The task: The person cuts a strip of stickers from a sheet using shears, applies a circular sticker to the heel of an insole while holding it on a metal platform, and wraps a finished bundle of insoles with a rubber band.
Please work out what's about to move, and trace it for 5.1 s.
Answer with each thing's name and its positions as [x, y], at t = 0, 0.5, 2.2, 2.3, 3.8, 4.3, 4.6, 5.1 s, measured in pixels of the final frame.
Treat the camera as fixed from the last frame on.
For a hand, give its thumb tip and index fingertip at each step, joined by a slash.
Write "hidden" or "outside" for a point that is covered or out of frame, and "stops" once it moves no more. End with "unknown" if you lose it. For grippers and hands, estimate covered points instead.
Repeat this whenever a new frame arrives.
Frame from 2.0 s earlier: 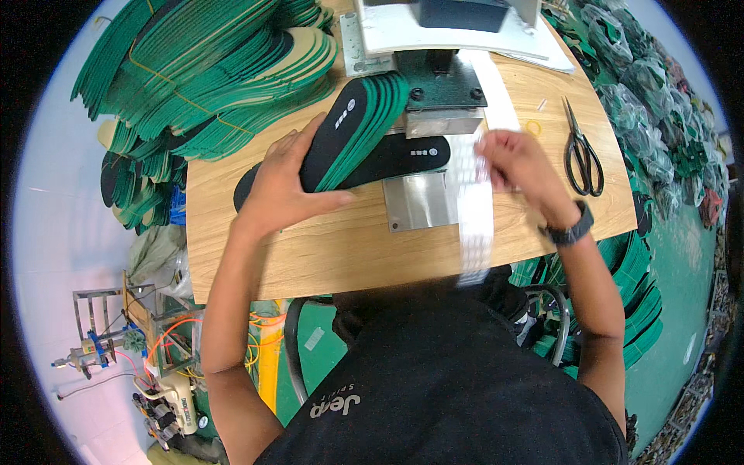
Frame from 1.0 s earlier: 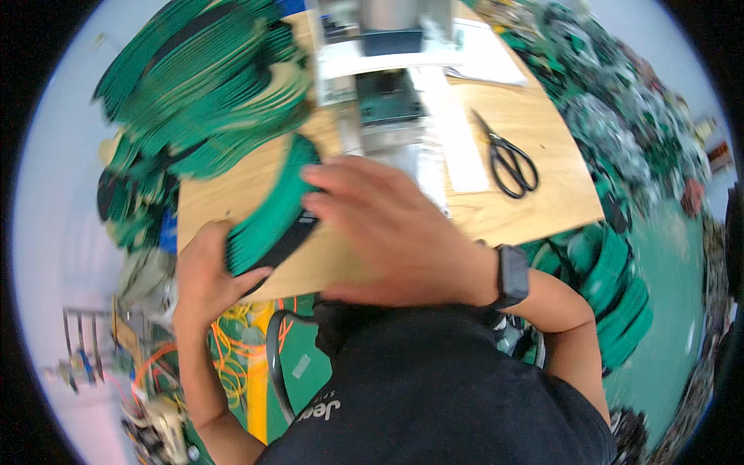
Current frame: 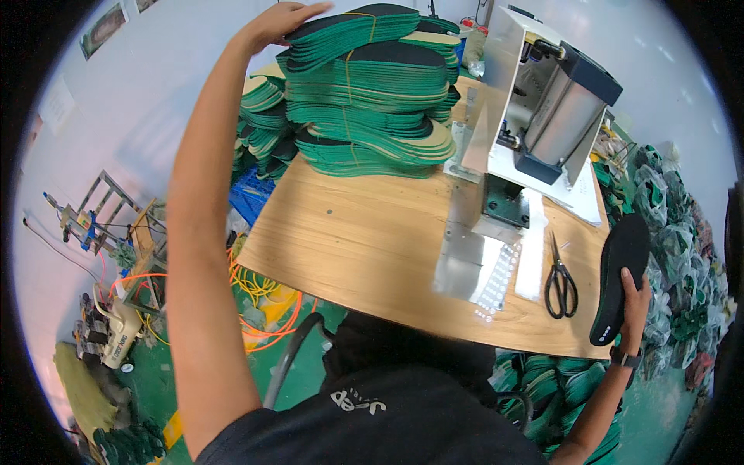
stack of black and green insoles: [620, 277] [588, 265] stops
stack of black and green insoles: [352, 34] [345, 36] [418, 310] [405, 290] [403, 274] [400, 270] [422, 281] [433, 279]
yellow rubber band: [372, 27] [370, 29] hidden hidden [489, 274] [492, 288] [500, 293] [512, 302]
left hand: [321, 7]/[302, 23] [374, 19]/[335, 34] [345, 358]/[384, 289] [336, 355]/[367, 286] [351, 287]/[353, 233] [356, 285]/[352, 232] [371, 275]/[371, 241] [365, 239]/[379, 230]
right hand: [625, 268]/[629, 263] [607, 243]/[628, 231] [611, 370]/[622, 303] [615, 363]/[624, 308] [448, 302]/[461, 267] [458, 304]/[465, 260] [479, 296]/[487, 272] [512, 300]/[506, 270]

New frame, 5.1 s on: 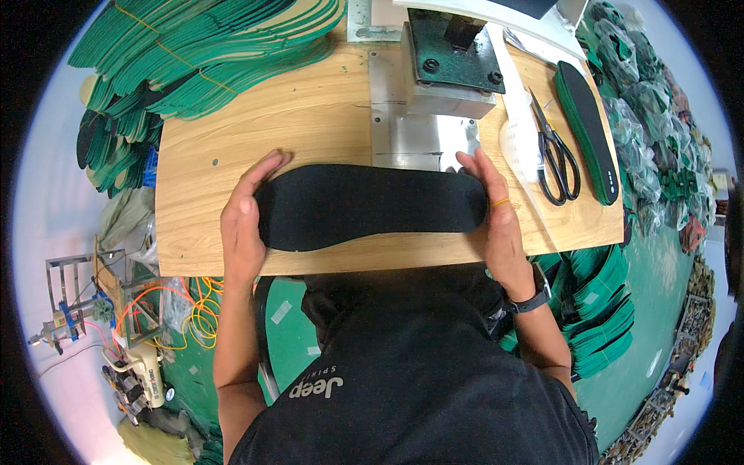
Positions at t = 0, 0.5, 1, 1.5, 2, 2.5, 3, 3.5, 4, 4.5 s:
stack of black and green insoles: [370, 205] [364, 203] [358, 176] [358, 133] stops
translucent strip of logo stickers: [517, 157] [517, 157] [517, 157] [517, 157] [517, 157] [517, 157] [495, 246] [452, 240] [451, 229] [464, 263]
black shears: [552, 151] [552, 151] [552, 151] [552, 151] [552, 151] [552, 151] [552, 151] [546, 149] [535, 268] [518, 302]
yellow rubber band: [500, 203] [514, 219] [497, 175] [493, 134] [491, 130] [526, 206] [550, 253] [545, 267] [540, 281] [534, 294]
left hand: [249, 191]/[276, 157] [290, 254]/[267, 171] [290, 225]/[244, 128] [290, 185]/[253, 92] [289, 178]/[262, 87] [253, 187]/[212, 132] [470, 181]/[485, 224] [450, 224]/[457, 230] [450, 215]/[456, 222] [470, 248]/[472, 256]
right hand: [501, 208]/[480, 155] [459, 238]/[479, 179] [454, 202]/[467, 151] [447, 154]/[465, 118] [444, 149]/[459, 120] [467, 203]/[500, 165] [514, 240]/[504, 244] [554, 177]/[569, 158] [527, 316]/[520, 246] [521, 359]/[493, 269]

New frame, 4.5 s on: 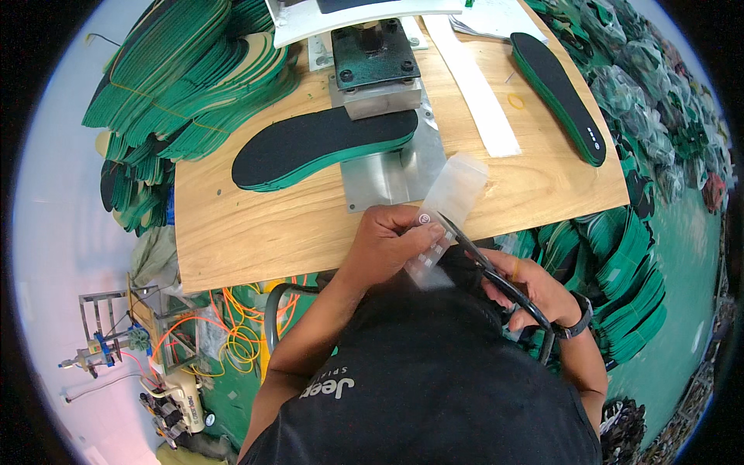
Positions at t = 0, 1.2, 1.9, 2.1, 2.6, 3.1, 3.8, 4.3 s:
translucent strip of logo stickers: [430, 244] [456, 253] [387, 243] [372, 232] [404, 194] [398, 185] [397, 189] [438, 187]
black shears: [494, 277] [517, 106] stops
yellow rubber band: [515, 267] [492, 213] [444, 229] [432, 232] hidden hidden hidden hidden
left hand: [435, 230]/[440, 238] [438, 214]/[450, 193] [354, 211]/[351, 208] [348, 215]/[346, 210] [342, 140]/[324, 90] [355, 151]/[338, 105] [348, 152]/[339, 111] [330, 137]/[329, 125]
right hand: [506, 338]/[471, 250] [448, 224]/[440, 215] [392, 259]/[393, 234] [383, 252]/[386, 243] [405, 168]/[400, 179] [401, 146]/[394, 157] [401, 141]/[394, 156] [454, 154]/[443, 165]

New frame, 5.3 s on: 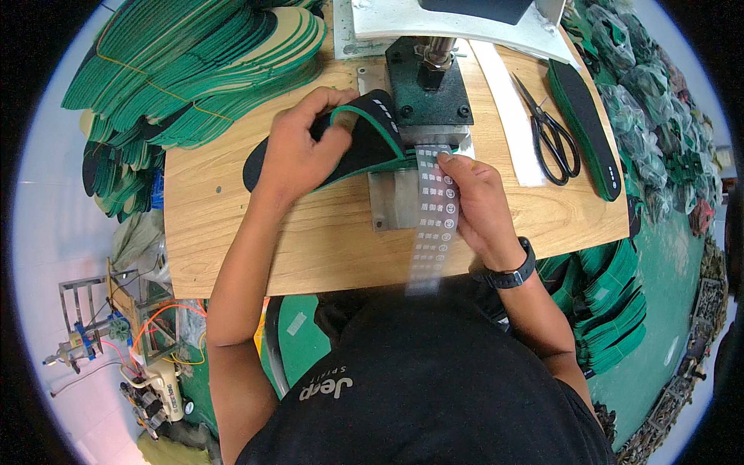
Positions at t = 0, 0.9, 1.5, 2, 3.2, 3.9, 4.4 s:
stack of black and green insoles: [349, 144] [346, 142] [355, 138] [354, 135] [362, 134] [333, 137] [360, 139]
translucent strip of logo stickers: [435, 212] [431, 206] [428, 213] [460, 214] [425, 204] [432, 203] [428, 208]
left hand: [353, 129]/[349, 95] [318, 117]/[330, 99] [382, 164]/[369, 100] [365, 152]/[355, 122] [375, 166]/[360, 96] [322, 120]/[325, 119] [370, 159]/[362, 95]
right hand: [443, 156]/[438, 172] [441, 160]/[437, 181] [438, 154]/[436, 182] [490, 159]/[478, 169] [443, 161]/[444, 191] [443, 157]/[440, 181] [441, 156]/[441, 185]

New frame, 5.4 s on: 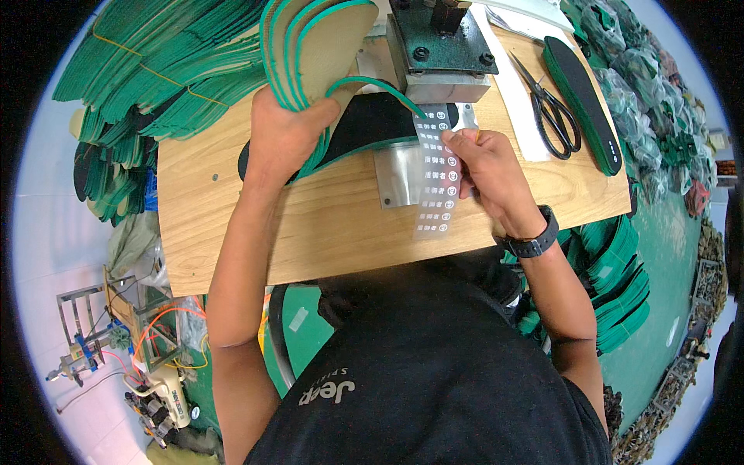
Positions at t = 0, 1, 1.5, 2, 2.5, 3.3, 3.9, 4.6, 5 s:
stack of black and green insoles: [337, 110] [349, 107] [329, 111] [363, 107] [348, 105] [335, 107] [342, 107] [307, 108] [320, 101]
translucent strip of logo stickers: [438, 172] [459, 168] [434, 167] [430, 175] [455, 163] [433, 171] [459, 156] [431, 155] [428, 163]
left hand: [324, 110]/[328, 90] [354, 121]/[345, 89] [318, 105]/[315, 90] [361, 138]/[340, 70] [342, 118]/[331, 93] [342, 124]/[324, 84] [337, 121]/[324, 82] [312, 111]/[306, 90] [331, 124]/[304, 86]
right hand: [445, 133]/[446, 158] [478, 138]/[472, 159] [440, 136]/[448, 163] [443, 138]/[449, 169] [473, 135]/[469, 159] [441, 138]/[450, 166] [467, 137]/[465, 163] [437, 139]/[446, 167] [437, 142]/[446, 171]

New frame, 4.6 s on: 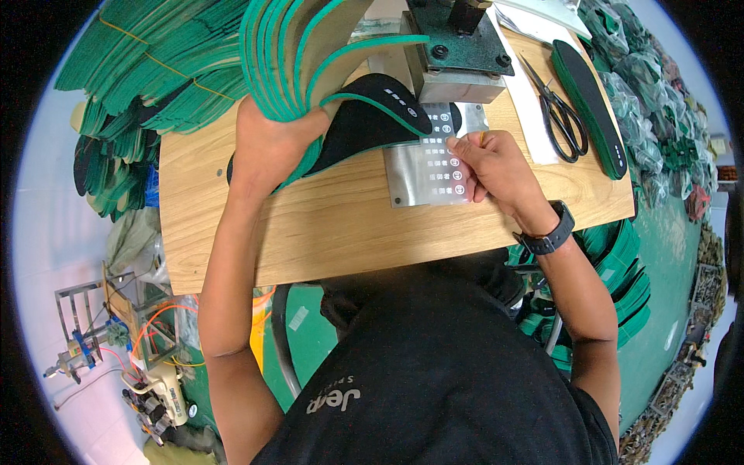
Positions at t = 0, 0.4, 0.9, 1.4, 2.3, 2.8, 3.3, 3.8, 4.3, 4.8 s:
stack of black and green insoles: [589, 108] [589, 108] [589, 108] [589, 108] [589, 108] [589, 108] [585, 108] [603, 125] [355, 211] [316, 210]
stack of black and green insoles: [320, 102] [332, 96] [360, 100] [302, 106] [314, 92] [312, 94] [326, 172] [316, 154] [240, 220] [279, 172]
translucent strip of logo stickers: [443, 155] [439, 162] [481, 150] [433, 149] [433, 158] [468, 142] [522, 161] [522, 161] [522, 161] hidden
left hand: [325, 105]/[318, 83] [343, 120]/[315, 80] [354, 139]/[338, 75] [298, 106]/[286, 97] [302, 110]/[290, 100] [312, 120]/[297, 102] [298, 197]/[280, 142] [270, 205]/[262, 148] [289, 234]/[293, 220] [270, 300]/[165, 200]
right hand: [449, 138]/[458, 167] [449, 141]/[457, 171] [491, 137]/[486, 159] [444, 139]/[458, 167] [442, 141]/[458, 173] [478, 153]/[491, 179] [594, 104]/[598, 116] [606, 139]/[617, 124] [414, 330]/[367, 180] [357, 237]/[308, 139]

